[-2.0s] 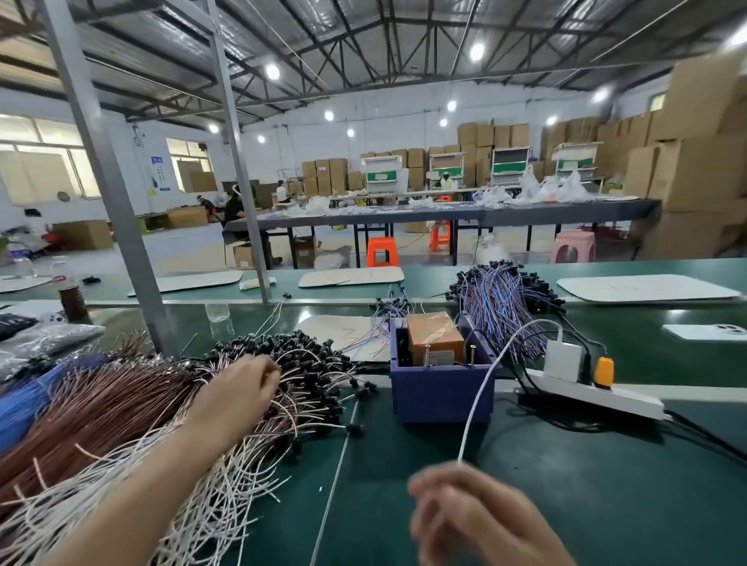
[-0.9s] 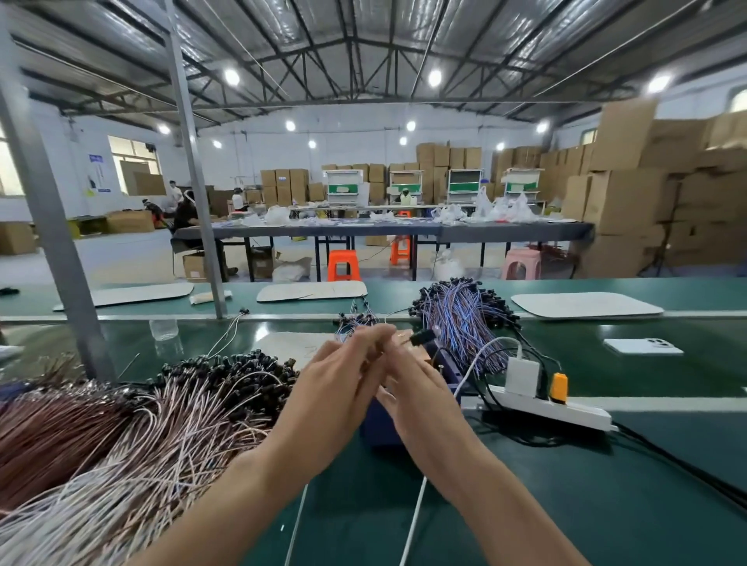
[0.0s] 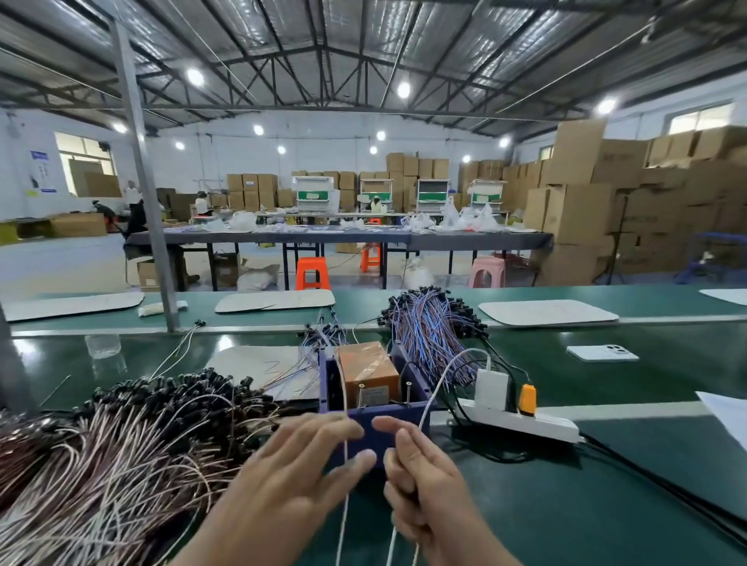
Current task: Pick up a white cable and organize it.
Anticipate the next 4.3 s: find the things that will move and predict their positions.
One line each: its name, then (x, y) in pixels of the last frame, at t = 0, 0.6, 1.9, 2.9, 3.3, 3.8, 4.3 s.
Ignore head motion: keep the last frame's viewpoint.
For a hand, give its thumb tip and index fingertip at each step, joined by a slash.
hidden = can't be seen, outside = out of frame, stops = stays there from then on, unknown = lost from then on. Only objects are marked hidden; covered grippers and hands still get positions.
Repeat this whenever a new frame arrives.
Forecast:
white cable with black connector: (345, 490) (398, 490) (369, 564) outside outside outside outside
left hand: (350, 466)/(354, 450) (380, 512)/(398, 493) (314, 486)/(330, 491) (337, 468)/(346, 509) (358, 470)/(368, 518) (370, 485)/(390, 501) (306, 458)/(325, 445)
right hand: (393, 429)/(363, 428) (382, 433)/(363, 451) (489, 434)/(496, 473) (357, 458)/(345, 460) (369, 467)/(364, 458) (384, 450)/(372, 442) (422, 432)/(412, 424)

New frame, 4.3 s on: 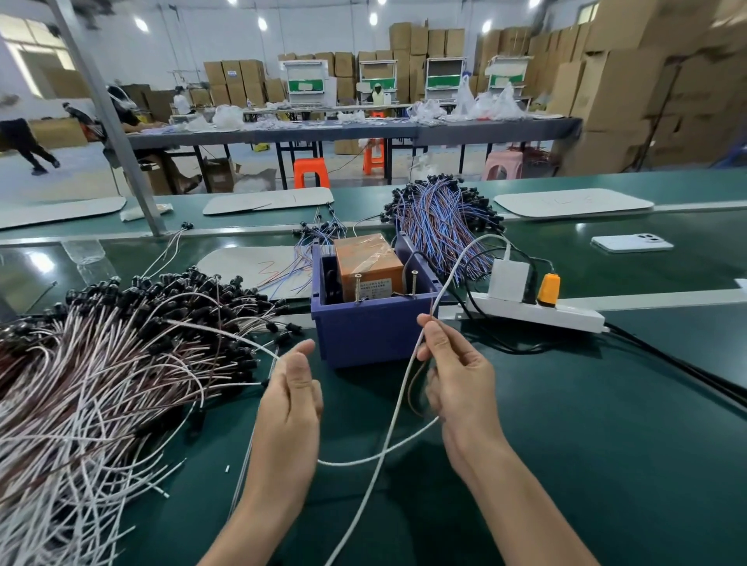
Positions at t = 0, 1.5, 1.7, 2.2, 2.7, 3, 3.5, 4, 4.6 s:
white cable with black connector: (350, 463) (359, 424) (359, 427) (363, 428) (359, 447) (360, 502) outside hidden hidden
left hand: (294, 354)/(318, 340) (322, 370)/(333, 364) (322, 372)/(333, 367) (324, 374)/(336, 369) (296, 365)/(298, 353) (276, 367)/(241, 332) (266, 253)/(184, 218) (539, 356)/(549, 344) (611, 75)/(605, 82)
right hand: (431, 324)/(419, 315) (420, 314)/(418, 312) (419, 313)/(417, 311) (421, 313)/(417, 310) (421, 318)/(415, 315) (505, 317)/(420, 303) (587, 313)/(478, 287) (624, 287)/(512, 250) (646, 298)/(618, 299)

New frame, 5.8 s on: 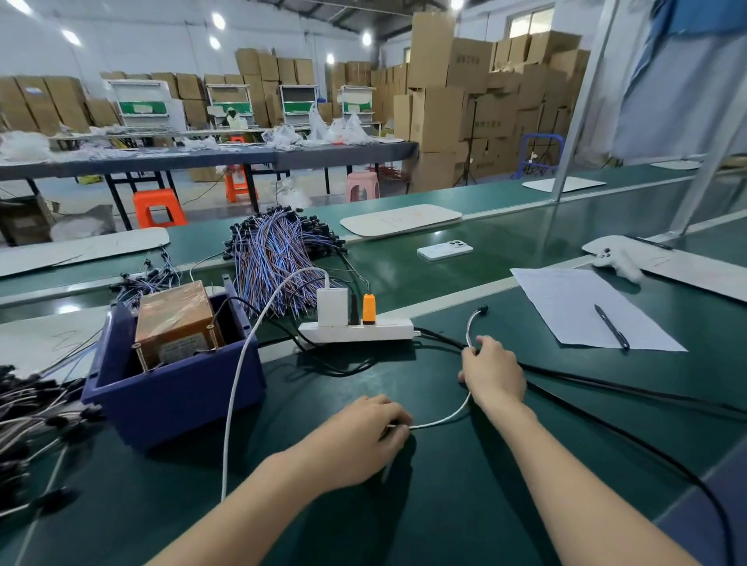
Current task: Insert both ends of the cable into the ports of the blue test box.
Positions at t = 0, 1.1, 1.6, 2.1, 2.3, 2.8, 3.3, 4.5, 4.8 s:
white cable with black connector: (455, 413) (463, 384) stops
white cable with black connector: hidden hidden (36, 480) (29, 516) (53, 508) (137, 467) (155, 516) outside outside
left hand: (407, 421)/(412, 418) (68, 483)/(82, 464) outside/(16, 481) (158, 479)/(145, 425) (160, 476)/(152, 418) (72, 463)/(97, 439) (28, 487)/(47, 448) (48, 486)/(72, 467) (39, 483)/(69, 481)
right hand: (474, 351)/(471, 344) (135, 493)/(116, 485) (191, 460)/(176, 457) (110, 460)/(106, 429) (172, 414)/(122, 435) (226, 395)/(218, 382) (278, 370)/(274, 384) (137, 514)/(165, 495) (144, 546)/(153, 524)

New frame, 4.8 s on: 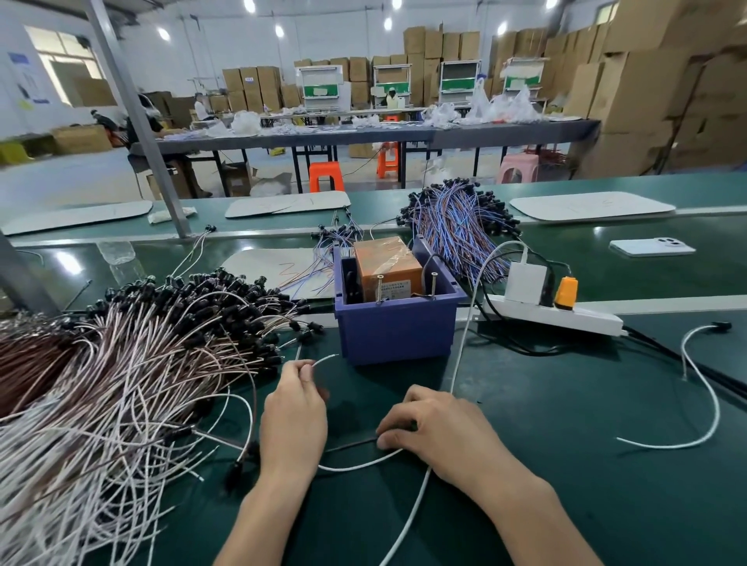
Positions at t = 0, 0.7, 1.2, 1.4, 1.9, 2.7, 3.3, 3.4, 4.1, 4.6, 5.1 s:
white cable with black connector: (356, 467) (390, 460) (399, 431) (400, 431) (399, 428) (395, 430) (394, 428) (393, 428) (434, 480) (724, 501) outside
left hand: (304, 364)/(318, 370) (328, 336)/(331, 343) (345, 311)/(342, 324) (347, 313)/(344, 326) (347, 311)/(346, 326) (350, 312)/(347, 326) (348, 312)/(346, 324) (338, 311)/(340, 322) (353, 345)/(351, 329) (632, 314)/(655, 300) (665, 385)/(669, 418)
right hand: (370, 438)/(372, 425) (457, 334)/(449, 335) (457, 323)/(451, 327) (451, 323)/(446, 328) (445, 325)/(439, 330) (441, 327)/(435, 330) (442, 325)/(438, 327) (444, 328)/(439, 330) (560, 343)/(490, 322) (640, 287)/(548, 277) outside/(745, 299)

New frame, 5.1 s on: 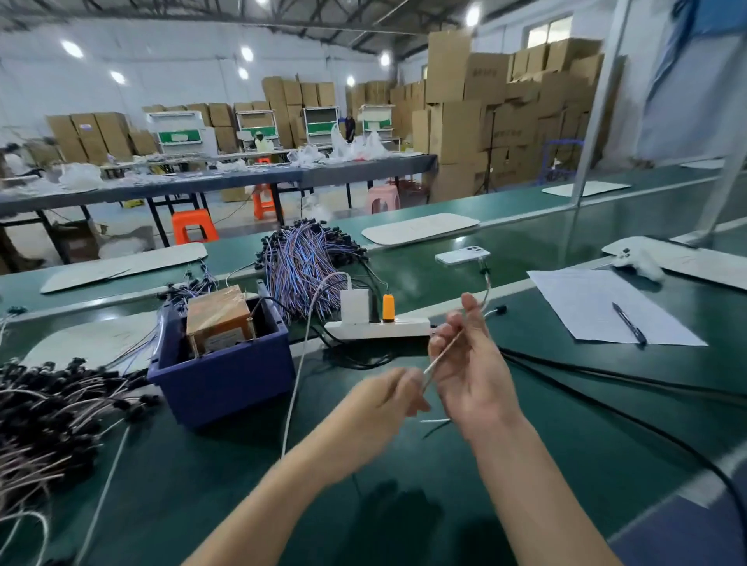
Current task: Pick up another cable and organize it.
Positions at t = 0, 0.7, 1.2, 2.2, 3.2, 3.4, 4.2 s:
white cable with black connector: (441, 355) (459, 356) (434, 368) (435, 376) stops
white cable with black connector: hidden hidden hidden hidden outside (149, 267) (232, 450)
left hand: (420, 371)/(430, 396) (423, 377)/(436, 371) (442, 386)/(431, 381) (11, 432)/(25, 411) outside (136, 258)/(162, 273) (169, 431)/(189, 419)
right hand: (465, 308)/(456, 295) (480, 293)/(477, 303) (434, 309)/(435, 291) (193, 424)/(167, 432) (181, 382)/(155, 374) (148, 290)/(172, 231) (288, 363)/(277, 384)

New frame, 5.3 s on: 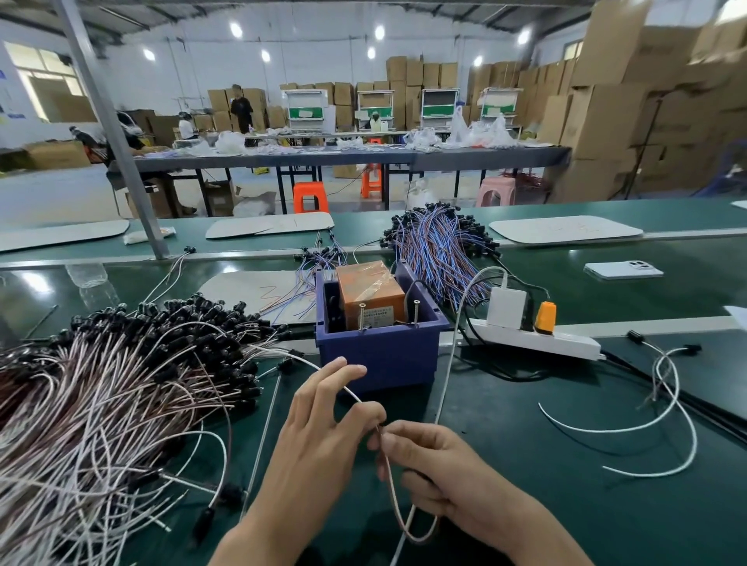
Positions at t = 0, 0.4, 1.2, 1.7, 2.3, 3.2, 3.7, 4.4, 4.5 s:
white cable with black connector: (393, 502) (383, 491) (370, 406) (360, 418) (363, 405) (376, 426) (378, 431) (381, 456) (381, 455)
left hand: (362, 424)/(376, 415) (371, 426)/(362, 436) (382, 424)/(385, 431) (337, 383)/(353, 397) (348, 396)/(375, 398) (258, 378)/(268, 355) (254, 373)/(267, 375) (337, 357)/(340, 374) (339, 358)/(341, 379)
right hand: (380, 439)/(366, 447) (375, 453)/(370, 456) (369, 463)/(374, 442) (379, 452)/(378, 446) (401, 426)/(396, 412) (521, 372)/(511, 368) (535, 367)/(525, 366) (449, 337)/(444, 334) (442, 334)/(438, 336)

